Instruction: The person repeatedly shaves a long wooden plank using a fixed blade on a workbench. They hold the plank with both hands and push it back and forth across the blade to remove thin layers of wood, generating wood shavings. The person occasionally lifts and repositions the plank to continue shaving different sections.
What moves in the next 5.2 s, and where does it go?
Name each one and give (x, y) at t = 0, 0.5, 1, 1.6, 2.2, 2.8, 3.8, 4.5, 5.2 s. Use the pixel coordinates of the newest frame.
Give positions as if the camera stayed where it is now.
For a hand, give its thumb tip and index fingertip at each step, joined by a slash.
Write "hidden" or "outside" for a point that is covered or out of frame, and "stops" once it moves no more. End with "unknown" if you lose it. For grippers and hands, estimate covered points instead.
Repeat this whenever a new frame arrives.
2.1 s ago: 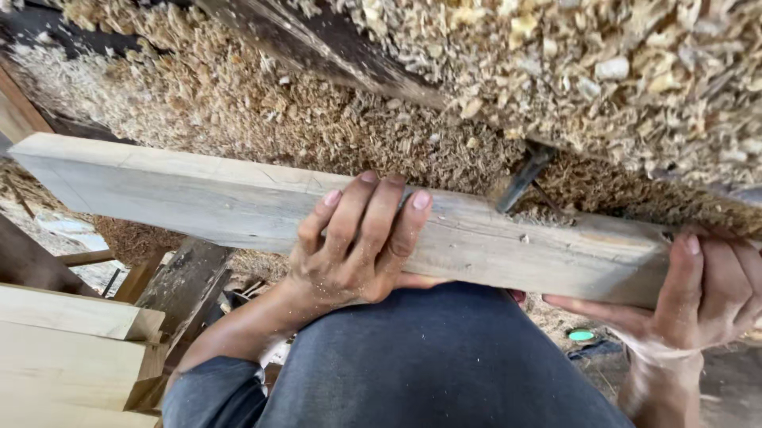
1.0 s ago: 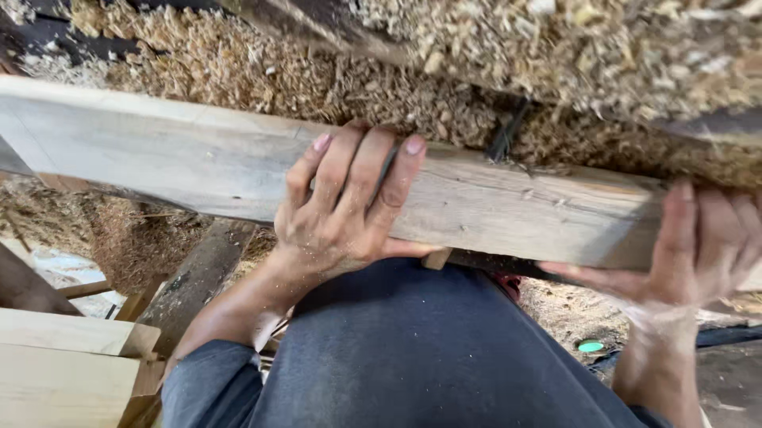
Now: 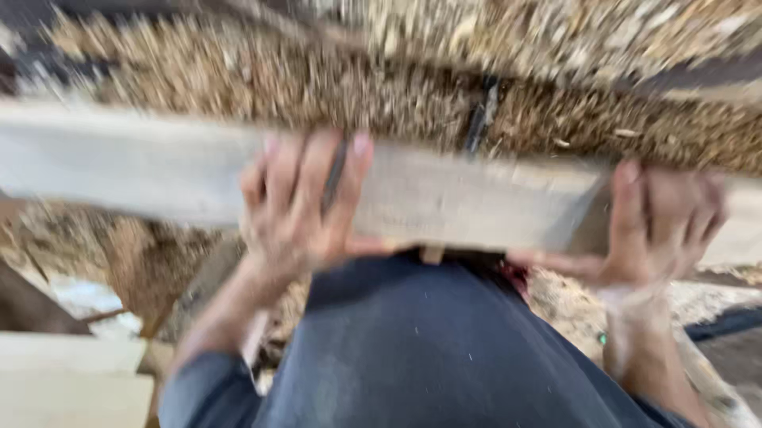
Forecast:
long pale wooden plank: (417, 196) (409, 170) (415, 203) (406, 176) (420, 185) (443, 179) (460, 303) (508, 290) (675, 122)
left hand: (395, 253)/(358, 151) (395, 241)/(346, 148) (397, 231)/(345, 126) (381, 240)/(351, 125) (406, 228)/(370, 122) (434, 226)/(389, 125) (343, 319)/(291, 238) (352, 239)/(301, 221) (601, 357)/(635, 360)
right hand: (528, 252)/(628, 172) (518, 255)/(608, 172) (519, 251)/(618, 157) (509, 252)/(622, 188) (530, 240)/(636, 149) (538, 233)/(641, 140) (556, 304)/(634, 264) (529, 309)/(616, 307) (488, 164)/(626, 146)

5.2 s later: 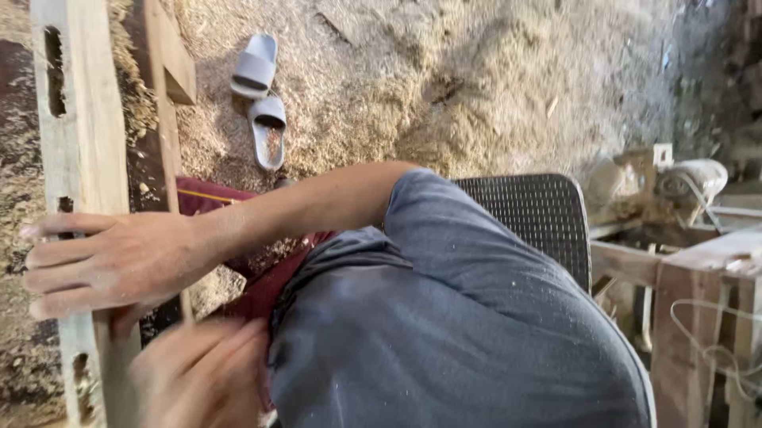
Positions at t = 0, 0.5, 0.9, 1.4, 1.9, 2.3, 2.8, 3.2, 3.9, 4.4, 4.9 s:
long pale wooden plank: (86, 190) (159, 291) (196, 319) (270, 303) (194, 263) (150, 343) (124, 286) (143, 282) (128, 282) (127, 279) (123, 294)
left hand: (282, 302)/(257, 289) outside outside outside outside outside (160, 364)/(98, 385) (163, 340)/(108, 350) (137, 343)/(93, 346) (139, 344)/(90, 346) (162, 349)/(112, 351)
right hand: (129, 333)/(35, 309) (167, 289)/(128, 243) (238, 273)/(204, 239) (306, 260)/(270, 248) (205, 211)/(162, 181) (218, 232)/(121, 205) (188, 263)/(74, 199) (187, 258)/(68, 201) (176, 256)/(50, 203) (175, 250)/(64, 187) (160, 287)/(33, 228)

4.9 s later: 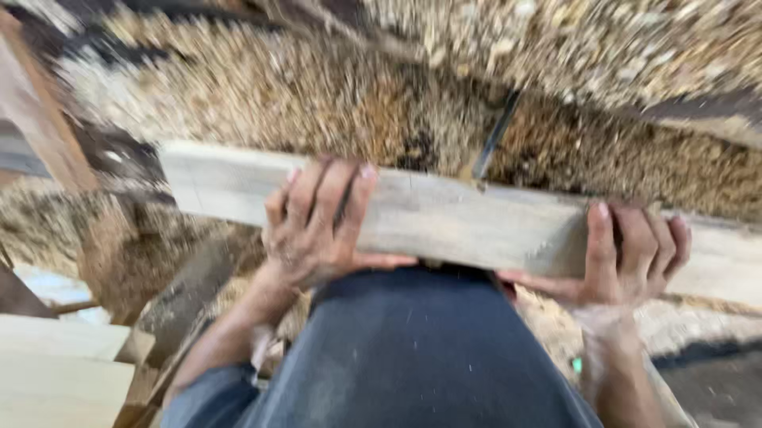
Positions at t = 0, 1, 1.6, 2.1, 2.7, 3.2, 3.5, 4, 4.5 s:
long pale wooden plank: (470, 224) (468, 212) (470, 226) (466, 212) (472, 210) (474, 201) (470, 204) (468, 208) (492, 204)
left hand: (417, 277)/(366, 184) (412, 245)/(374, 150) (427, 260)/(365, 166) (427, 245)/(378, 159) (427, 250)/(387, 155) (438, 250)/(385, 166) (441, 243)/(394, 160) (428, 243)/(402, 155) (456, 253)/(392, 168)
right hand: (499, 281)/(593, 203) (511, 269)/(605, 198) (514, 259)/(602, 174) (532, 258)/(619, 189) (533, 266)/(626, 192) (539, 240)/(625, 180) (533, 260)/(627, 182) (532, 267)/(629, 197) (569, 244)/(662, 164)

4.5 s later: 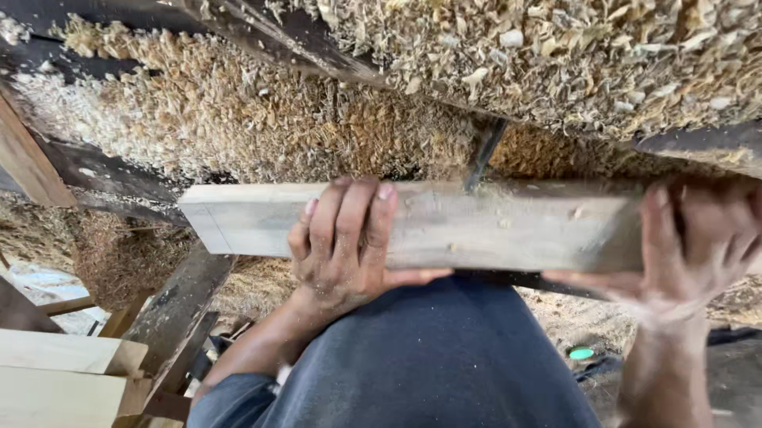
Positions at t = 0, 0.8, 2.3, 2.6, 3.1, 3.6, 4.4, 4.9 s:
long pale wooden plank: (488, 226) (464, 212) (481, 256) (468, 251) (469, 238) stops
left hand: (448, 276)/(384, 187) (433, 262)/(397, 168) (448, 297)/(400, 198) (392, 295)/(346, 208) (399, 280)/(355, 193) stops
right hand: (566, 267)/(668, 194) (560, 282)/(657, 199) (516, 293)/(617, 225) (512, 287)/(614, 235) (511, 271)/(609, 220) (521, 284)/(615, 219) (520, 281)/(619, 221) (537, 280)/(638, 214)

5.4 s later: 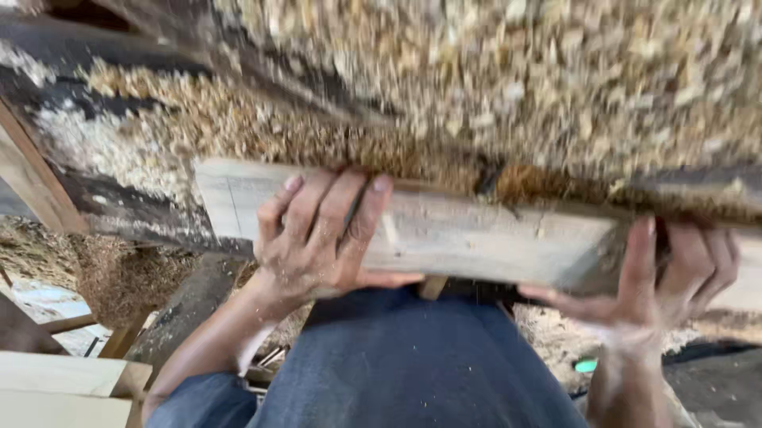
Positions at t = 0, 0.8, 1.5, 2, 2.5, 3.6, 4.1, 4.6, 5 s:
long pale wooden plank: (488, 235) (469, 246) (468, 251) (474, 248) (462, 253) (490, 243) (491, 262) (479, 247) (461, 236)
left hand: (406, 278)/(373, 181) (395, 288)/(353, 196) (394, 287)/(360, 199) (395, 280)/(350, 188) (379, 292)/(331, 200) (360, 251)/(396, 180) (399, 278)/(425, 214) (417, 250)/(434, 194) (402, 277)/(400, 198)
right hand: (532, 284)/(642, 207) (513, 296)/(609, 233) (526, 291)/(621, 233) (500, 293)/(599, 230) (483, 306)/(572, 245) (507, 297)/(589, 248) (510, 301)/(593, 260) (520, 295)/(582, 241) (500, 284)/(563, 227)

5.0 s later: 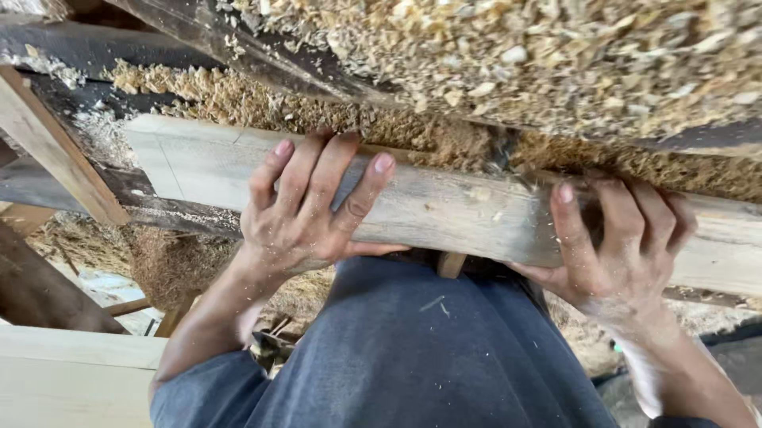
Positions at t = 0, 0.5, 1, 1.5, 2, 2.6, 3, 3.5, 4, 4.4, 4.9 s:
long pale wooden plank: (452, 210) (495, 214) (459, 223) (507, 257) (510, 243) (500, 214) (509, 208) (527, 212) (544, 287) (514, 264) (508, 230)
left hand: (394, 255)/(381, 170) (446, 256)/(424, 173) (413, 265)/(396, 171) (404, 279)/(379, 184) (325, 205)/(328, 187) (329, 170)/(318, 160) (340, 162)/(325, 152) (333, 154)/(323, 146) (326, 190)/(319, 177) (347, 224)/(336, 215) (344, 188)/(334, 184)
right hand: (503, 263)/(563, 196) (553, 260)/(592, 173) (498, 269)/(548, 207) (537, 282)/(624, 218) (499, 286)/(581, 217) (518, 280)/(594, 197) (514, 274)/(598, 190) (517, 269)/(609, 185) (524, 277)/(636, 219) (499, 305)/(584, 228) (520, 292)/(604, 219)

